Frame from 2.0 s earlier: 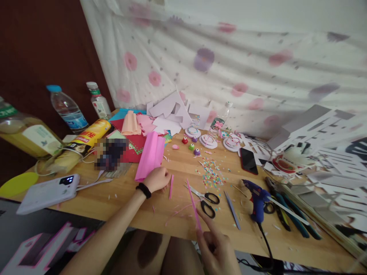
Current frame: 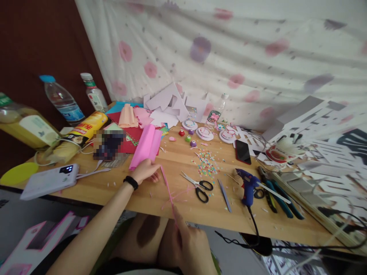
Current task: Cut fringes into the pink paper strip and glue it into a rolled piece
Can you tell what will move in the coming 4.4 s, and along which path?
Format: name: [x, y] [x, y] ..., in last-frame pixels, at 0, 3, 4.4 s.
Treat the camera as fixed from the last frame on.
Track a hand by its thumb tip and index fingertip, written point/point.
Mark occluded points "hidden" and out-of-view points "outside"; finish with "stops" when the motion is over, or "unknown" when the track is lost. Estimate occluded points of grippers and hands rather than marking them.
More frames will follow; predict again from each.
long pink paper strip: [168, 191] [175, 187] [175, 186]

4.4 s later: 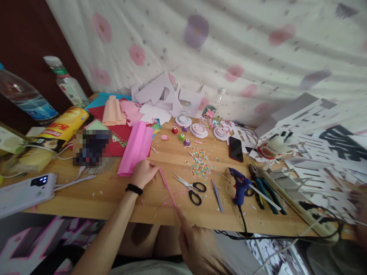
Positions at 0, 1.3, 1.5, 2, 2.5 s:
long pink paper strip: [168, 189] [174, 178] [173, 176] [173, 184] [167, 221]
left hand: [158, 167]/[157, 175] [163, 157]/[169, 160] [164, 156]/[167, 159] [167, 163]/[169, 163] [156, 192]/[162, 179]
right hand: [185, 231]/[178, 204] [184, 212]/[178, 193] [186, 210]/[180, 191] [184, 223]/[175, 200] [189, 270]/[173, 237]

